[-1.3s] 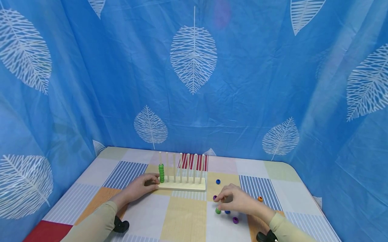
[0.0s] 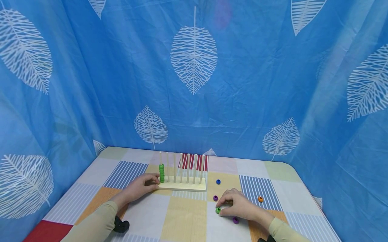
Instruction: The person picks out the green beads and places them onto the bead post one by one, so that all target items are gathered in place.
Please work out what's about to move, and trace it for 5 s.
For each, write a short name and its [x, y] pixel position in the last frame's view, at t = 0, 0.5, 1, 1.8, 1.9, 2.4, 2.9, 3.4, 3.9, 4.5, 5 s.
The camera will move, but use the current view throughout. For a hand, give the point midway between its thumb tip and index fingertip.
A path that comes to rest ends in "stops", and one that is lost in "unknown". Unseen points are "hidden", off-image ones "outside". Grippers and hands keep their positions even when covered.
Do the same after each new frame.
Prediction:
green bead: [218, 210] [218, 210] [218, 210] [218, 210] [218, 210] [221, 201] [223, 184] [223, 168] [220, 161] [215, 155] [210, 153]
right hand: [220, 211] [219, 211] [219, 212] [220, 212] [220, 212] [223, 203] [225, 185] [224, 169] [222, 162] [217, 157] [212, 153]

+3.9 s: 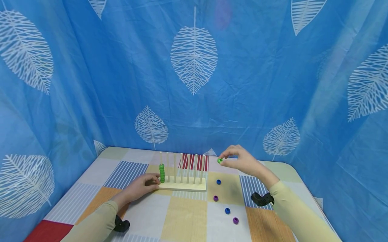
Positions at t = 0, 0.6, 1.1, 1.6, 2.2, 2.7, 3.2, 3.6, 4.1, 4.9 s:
green bead: [220, 161] [216, 155] [210, 153] [204, 150] [196, 148] [189, 146] [182, 145] [176, 146] [169, 149] [163, 150]
right hand: [222, 162] [218, 157] [212, 154] [206, 152] [198, 150] [191, 147] [184, 146] [178, 148] [171, 150] [164, 151]

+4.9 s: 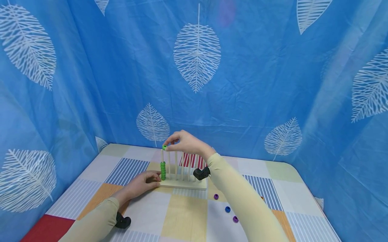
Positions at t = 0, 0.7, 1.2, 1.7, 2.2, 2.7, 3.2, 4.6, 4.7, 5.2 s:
green bead: [164, 147] [162, 147] [161, 148] [161, 147] [161, 148] [161, 149] [161, 150] [163, 160] stops
right hand: [166, 149] [163, 149] [162, 149] [163, 149] [162, 149] [162, 150] [163, 151] [163, 150] [164, 148] [175, 145]

